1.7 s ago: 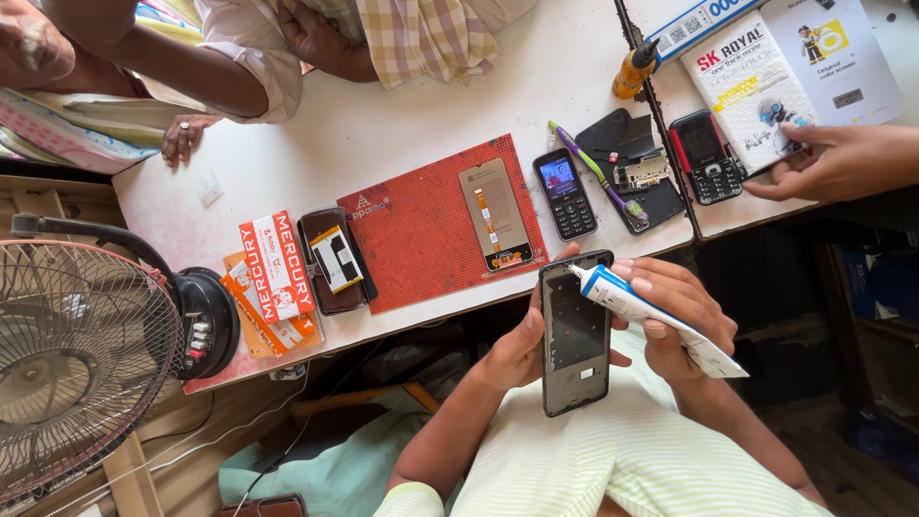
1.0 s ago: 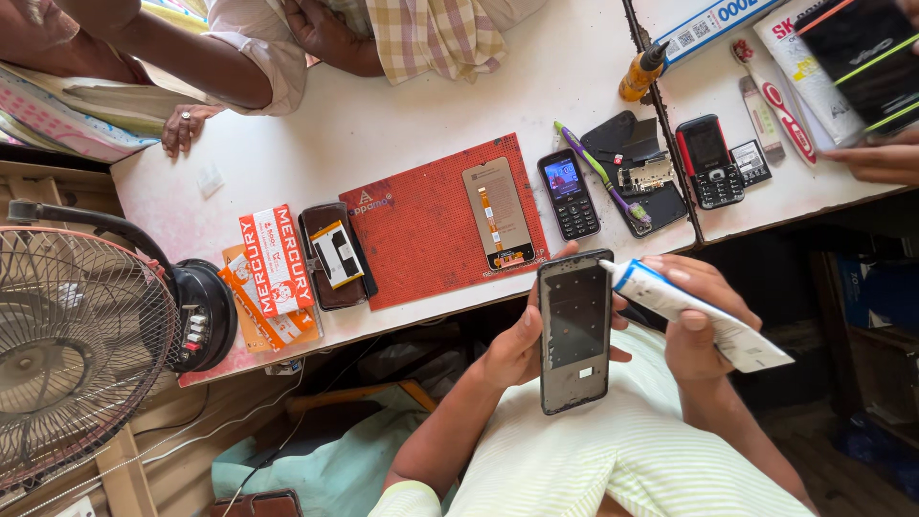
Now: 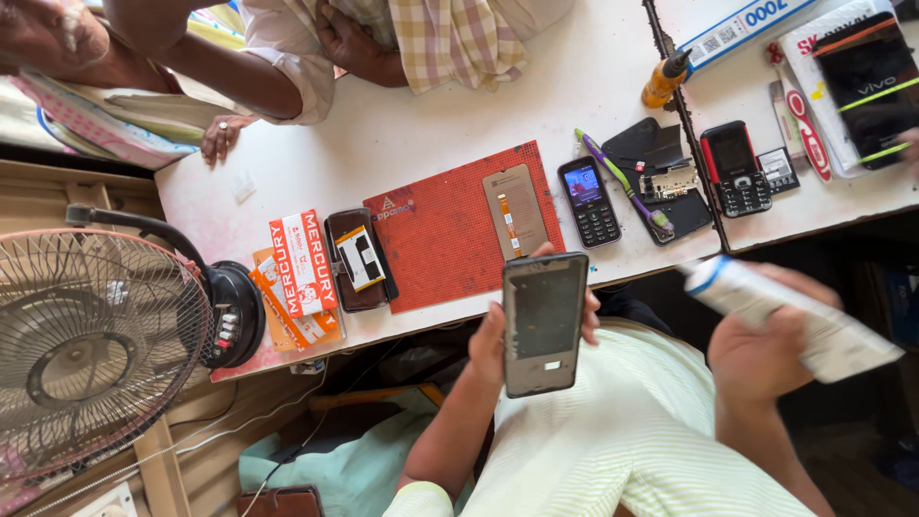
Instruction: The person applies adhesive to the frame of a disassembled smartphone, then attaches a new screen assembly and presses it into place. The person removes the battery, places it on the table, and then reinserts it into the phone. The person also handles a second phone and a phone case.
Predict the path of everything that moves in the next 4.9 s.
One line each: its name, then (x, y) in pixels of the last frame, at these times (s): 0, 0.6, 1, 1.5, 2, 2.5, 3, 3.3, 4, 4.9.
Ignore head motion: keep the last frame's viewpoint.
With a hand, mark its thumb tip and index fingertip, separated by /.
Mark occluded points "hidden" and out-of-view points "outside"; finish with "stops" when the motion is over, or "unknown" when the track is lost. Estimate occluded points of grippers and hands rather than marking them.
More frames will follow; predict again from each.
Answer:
black smartphone frame: (544, 325) (571, 329) (575, 329) (573, 327) (573, 328) (573, 329) (573, 330) (573, 330) (574, 334) (523, 333)
white and blue glue tube: (790, 317) (684, 346) (682, 345) (684, 341) (689, 337) (692, 337) (694, 338) (698, 337) (701, 338) (750, 263)
left hand: (490, 302)/(552, 245) (533, 328)/(571, 262) (537, 329)/(577, 265) (535, 329)/(575, 265) (534, 330)/(576, 265) (536, 331)/(576, 265) (534, 331)/(577, 264) (535, 332)/(578, 265) (532, 336)/(578, 265) (474, 308)/(559, 282)
right hand: (795, 313)/(776, 284) (676, 349)/(665, 301) (673, 342)/(664, 298) (675, 338)/(666, 296) (681, 337)/(673, 295) (684, 337)/(675, 294) (683, 339)/(676, 295) (687, 338)/(679, 294) (690, 337)/(681, 294) (765, 251)/(752, 243)

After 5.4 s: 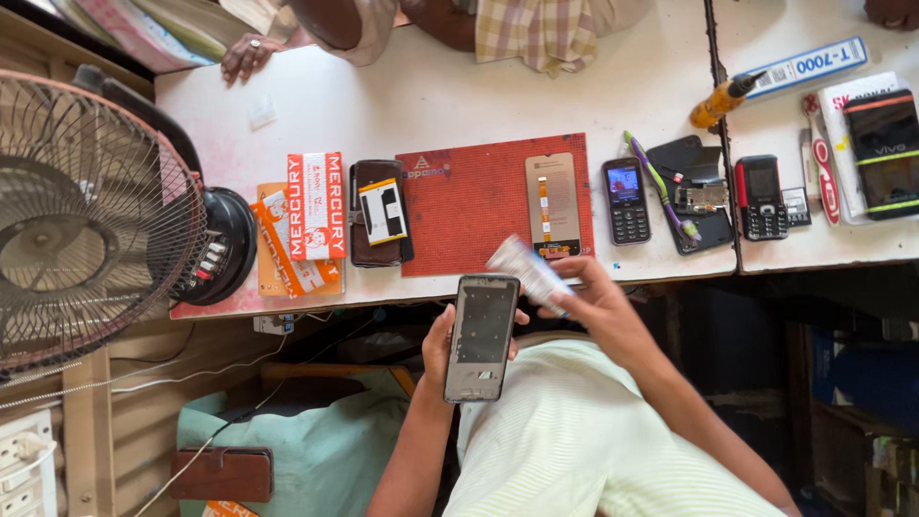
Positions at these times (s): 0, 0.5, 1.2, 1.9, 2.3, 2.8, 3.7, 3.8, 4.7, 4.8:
black smartphone frame: (481, 337) (440, 361) (417, 359) (415, 353) (415, 354) (414, 355) (416, 357) (417, 357) stops
white and blue glue tube: (530, 276) (476, 322) (442, 310) (454, 309) (454, 310) (454, 311) (455, 313) (456, 313) stops
left hand: (446, 301)/(509, 292) (404, 328)/(465, 304) (369, 336)/(430, 296) (365, 328)/(435, 285) (365, 328)/(434, 287) (364, 329)/(432, 288) (366, 333)/(438, 290) (368, 334)/(439, 291) (372, 324)/(445, 285) (373, 324)/(446, 285)
right hand: (554, 295)/(552, 273) (559, 270)/(549, 266) (576, 132)/(581, 119) (534, 310)/(536, 302) (530, 312)/(530, 304) stops

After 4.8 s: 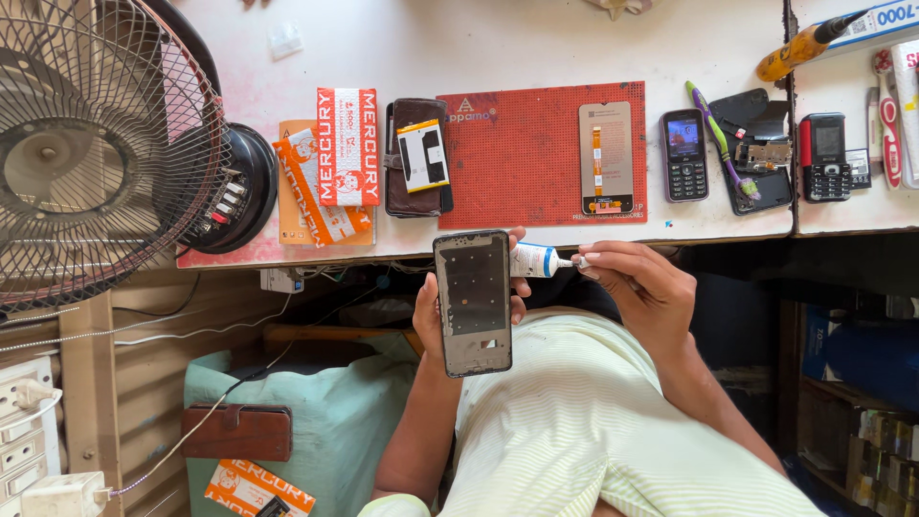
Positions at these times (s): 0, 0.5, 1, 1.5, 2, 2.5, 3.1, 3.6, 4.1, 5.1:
black smartphone frame: (474, 303) (472, 300) (473, 303) (472, 302) (471, 301) (474, 303) (475, 304) (476, 305) (487, 311) (496, 301)
white and blue glue tube: (520, 260) (519, 257) (520, 261) (520, 260) (520, 259) (525, 260) (527, 264) (525, 265) (537, 267) (542, 258)
small white glue cap: (580, 261) (596, 262) (593, 266) (592, 264) (593, 265) (599, 268) (601, 271) (598, 272) (586, 272) (585, 261)

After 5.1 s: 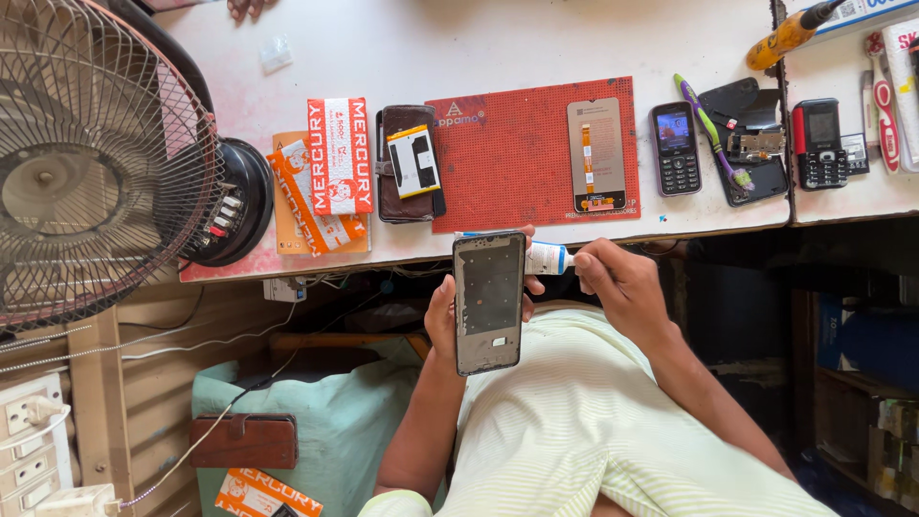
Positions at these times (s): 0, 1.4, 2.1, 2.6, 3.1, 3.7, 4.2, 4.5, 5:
black smartphone frame: (488, 303) (542, 206) (526, 215) (518, 231) (535, 238) (539, 234) (549, 239) (562, 251) (573, 263)
white and blue glue tube: (531, 258) (494, 159) stops
small white glue cap: (576, 260) (532, 120) stops
phone screen assembly with orange flex cable: (596, 155) (596, 154) (615, 152) (728, 211) (659, 254) (618, 257) (615, 259) (617, 256) (600, 255)
left hand: (443, 272)/(522, 243) (518, 157)/(567, 158) (491, 176)/(545, 157) (464, 200)/(530, 169) (503, 216)/(528, 184) (511, 216)/(529, 178) (531, 224)/(532, 180) (557, 247)/(519, 174) (573, 271)/(535, 189)
right hand: (578, 255)/(577, 266) (572, 165)/(620, 115) (627, 153)/(629, 122) (765, 236)/(714, 186) (662, 288)/(652, 228) (620, 316)/(618, 258) (620, 315)/(615, 257) (618, 300)/(614, 241) (608, 300)/(602, 240)

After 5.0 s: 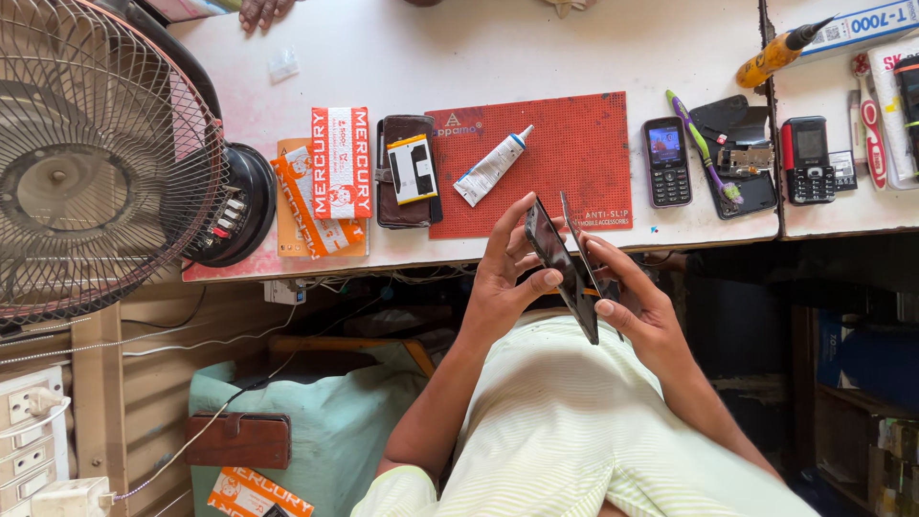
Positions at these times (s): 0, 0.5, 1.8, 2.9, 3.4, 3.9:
phone screen assembly with orange flex cable: (587, 263) (586, 267) (581, 277) stops
left hand: (563, 278)/(527, 197) (567, 292)/(536, 206) (571, 302)/(546, 213) (565, 309)/(543, 219) stops
right hand: (598, 307)/(593, 249) (585, 315)/(584, 256) (579, 329)/(580, 271) (573, 335)/(574, 274) stops

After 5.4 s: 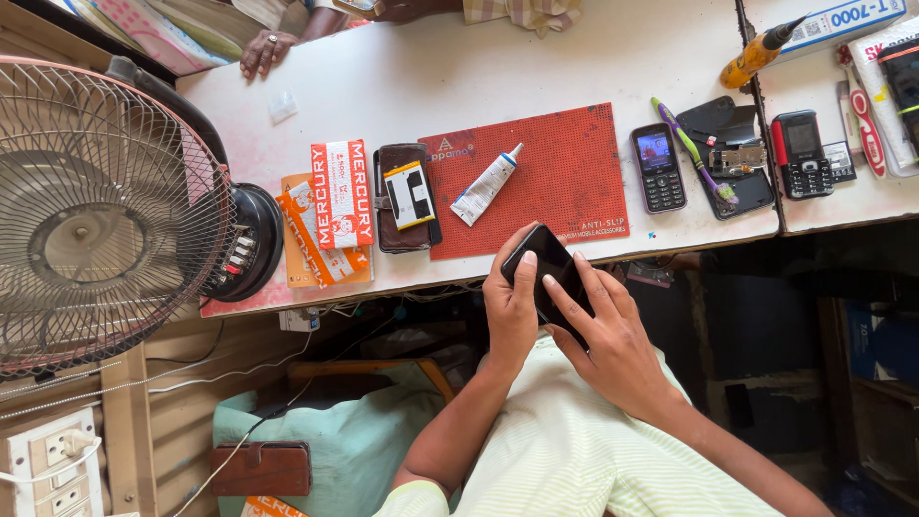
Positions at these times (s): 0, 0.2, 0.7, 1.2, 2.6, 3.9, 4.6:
black smartphone frame: (554, 284) (555, 284) (553, 282) (535, 285) (552, 297) (576, 302) (570, 295)
phone screen assembly with orange flex cable: (554, 281) (555, 281) (553, 279) (535, 285) (552, 301) (575, 307) (568, 305)
left hand: (529, 256)/(534, 229) (530, 256)/(536, 231) (530, 246)/(534, 240) (478, 240)/(484, 234) (521, 306)/(510, 286) (552, 311)/(552, 291) (562, 317)/(548, 287)
right hand: (551, 332)/(548, 281) (551, 328)/(548, 279) (553, 327)/(546, 285) (644, 291)/(633, 268) (611, 312)/(625, 284) (593, 322)/(610, 305) (599, 311)/(605, 292)

